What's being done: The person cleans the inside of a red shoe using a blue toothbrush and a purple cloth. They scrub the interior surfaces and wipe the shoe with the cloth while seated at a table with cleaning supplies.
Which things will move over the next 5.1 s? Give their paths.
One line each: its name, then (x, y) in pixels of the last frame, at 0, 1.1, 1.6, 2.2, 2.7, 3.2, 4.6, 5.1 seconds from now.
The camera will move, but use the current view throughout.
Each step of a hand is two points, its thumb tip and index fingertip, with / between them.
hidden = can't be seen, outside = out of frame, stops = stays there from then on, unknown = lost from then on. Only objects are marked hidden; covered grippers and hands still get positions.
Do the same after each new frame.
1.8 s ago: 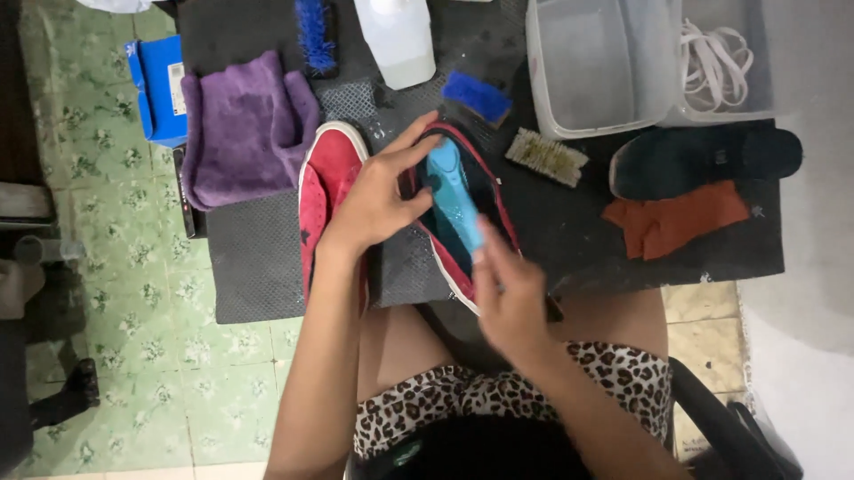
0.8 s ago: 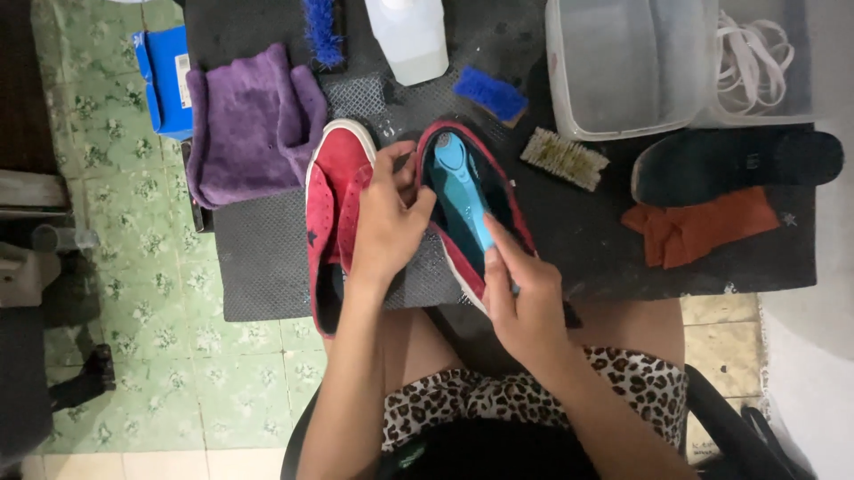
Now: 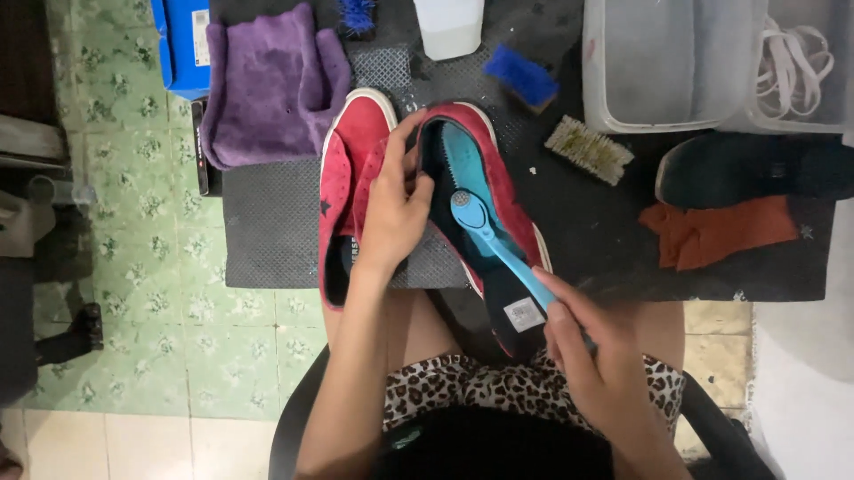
light blue long-handled brush: (512, 263) (492, 187) (517, 226) (499, 186) (496, 215) (494, 187) (511, 242) (515, 238)
red sneaker with teal interior: (482, 211) (502, 209) (509, 211) (505, 210) (504, 207) (500, 217) stops
left hand: (423, 180)/(427, 115) (462, 112)/(495, 94) (465, 111)/(493, 92) (498, 118)/(517, 116) (461, 113)/(515, 116) (465, 119)/(509, 114) (461, 146)/(501, 116) (464, 140)/(503, 107)
right hand: (555, 311)/(534, 269) (504, 227)/(502, 204) (520, 268)/(517, 239) (511, 235)/(509, 205) (506, 252)/(498, 245) (504, 237)/(497, 223) (527, 306)/(512, 290) (520, 286)/(514, 271)

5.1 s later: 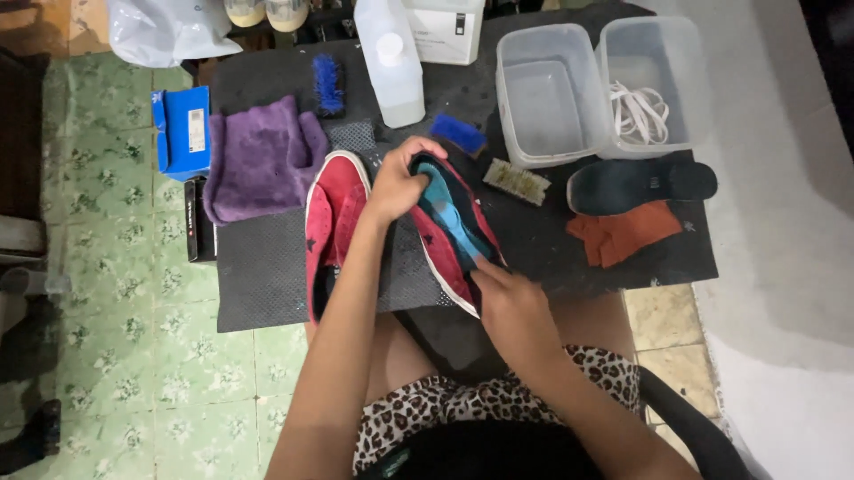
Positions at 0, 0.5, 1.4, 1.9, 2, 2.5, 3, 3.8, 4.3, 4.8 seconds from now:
light blue long-handled brush: (470, 249) (471, 257) (472, 273) (449, 221) (452, 226) (473, 247) (475, 252) (450, 214) (452, 206) (465, 236)
left hand: (420, 181)/(446, 153) (421, 181)/(444, 156) (419, 183)/(443, 157) (422, 182)/(445, 151) (424, 185)/(441, 147) (423, 200)/(440, 148) stops
right hand: (480, 289)/(473, 277) (489, 298)/(479, 287) (496, 308)/(479, 298) (471, 257)/(456, 247) (476, 271)/(461, 262) (489, 289)/(477, 282) (495, 298)/(483, 294) (470, 248)/(457, 243) (478, 252)/(466, 249) (489, 278)/(476, 273)

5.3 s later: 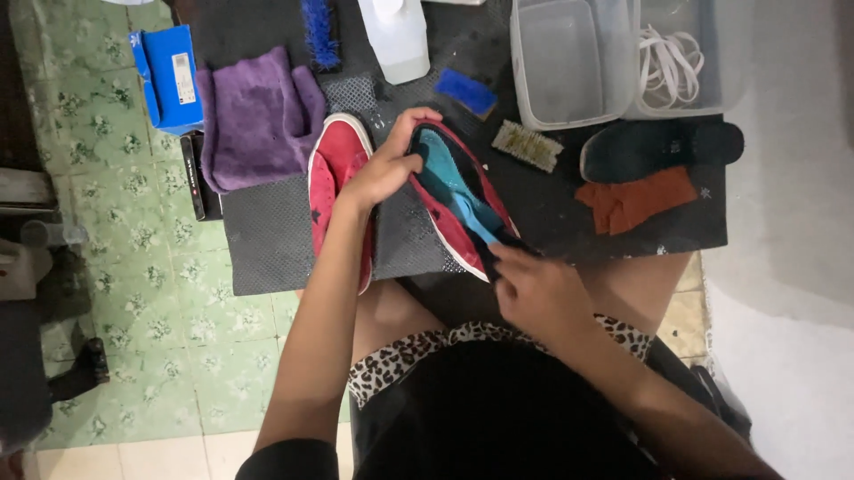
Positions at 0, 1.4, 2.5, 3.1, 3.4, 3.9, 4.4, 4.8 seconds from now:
light blue long-handled brush: (487, 237) (504, 250) (452, 179) (465, 205) (480, 211) (457, 184) (575, 250) (487, 225)
left hand: (417, 166)/(438, 113) (426, 168)/(413, 104) (425, 189)/(417, 181) (424, 189)/(415, 179) (426, 190)/(414, 177) (425, 187)/(415, 177) (439, 216)/(423, 226) (442, 199)/(407, 132)
right hand: (506, 276)/(496, 272) (524, 279)/(505, 274) (473, 219)/(466, 193) (487, 243)/(481, 211) (500, 253)/(495, 228) (478, 215)/(469, 197) (623, 299)/(609, 270) (502, 246)/(493, 232)

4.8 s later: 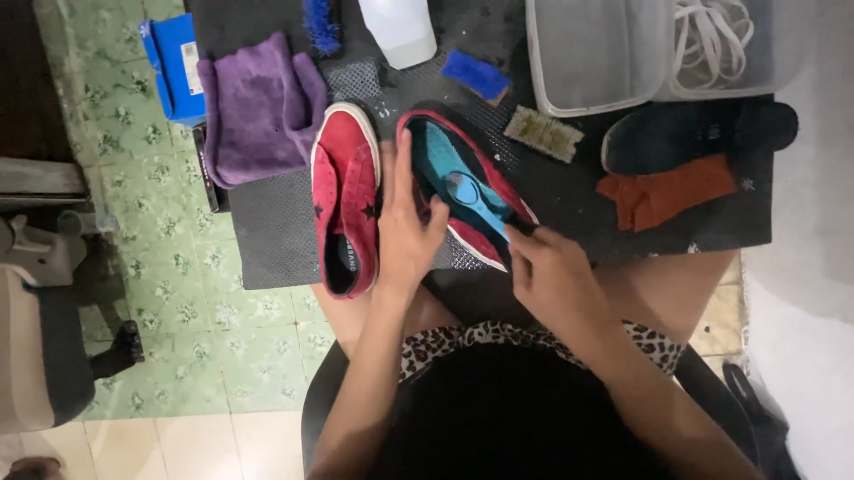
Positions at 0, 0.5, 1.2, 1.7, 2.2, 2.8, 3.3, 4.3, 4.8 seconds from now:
light blue long-handled brush: (495, 223) (471, 181) (463, 172) (462, 200) (457, 176) (490, 201) (478, 202) (510, 222) (484, 223)
left hand: (444, 197)/(403, 125) (430, 206)/(412, 139) (425, 206)/(409, 140) (427, 206)/(412, 135) (429, 205)/(414, 140) (424, 205)/(408, 142) (423, 203)/(409, 142) (436, 203)/(420, 133) (449, 207)/(423, 132)
right hand: (511, 246)/(501, 230) (490, 226)/(481, 199) (487, 229)/(474, 199) (480, 243)/(468, 213) (478, 225)/(467, 194) (515, 249)/(501, 224) (501, 244)/(482, 215) (536, 253)/(529, 248) (472, 177)/(482, 201)

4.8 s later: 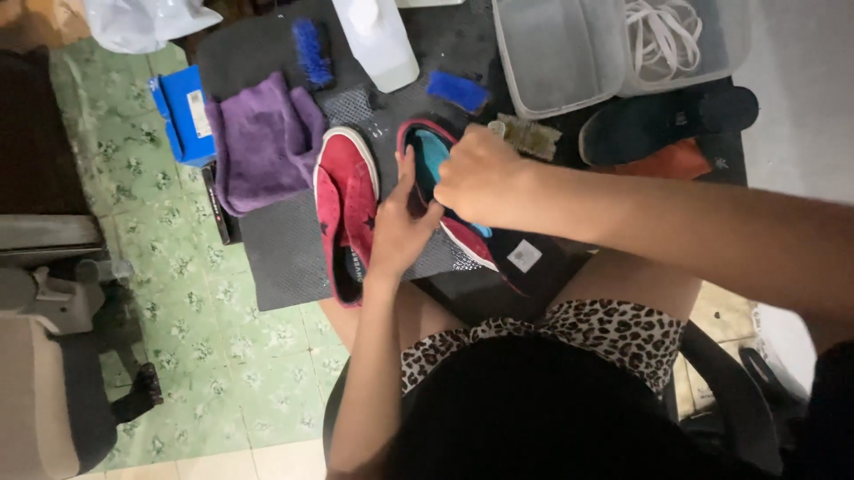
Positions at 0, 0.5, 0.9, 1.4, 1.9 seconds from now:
light blue long-handled brush: (476, 221) (480, 109) (595, 163) (685, 222) (596, 209)
red sneaker with teal interior: (447, 195) (447, 192) (451, 178) stops
dark insole: (667, 123) (667, 123) (667, 123) (677, 152) (521, 259)
left hand: (441, 208)/(412, 144) (415, 201)/(406, 137) (426, 183)/(400, 135) (476, 265)/(494, 236) (508, 263)/(513, 213)
right hand: (460, 180)/(471, 202) (531, 117)/(543, 136) (583, 185)/(623, 176) (647, 182)/(666, 203) (615, 244)/(604, 206)

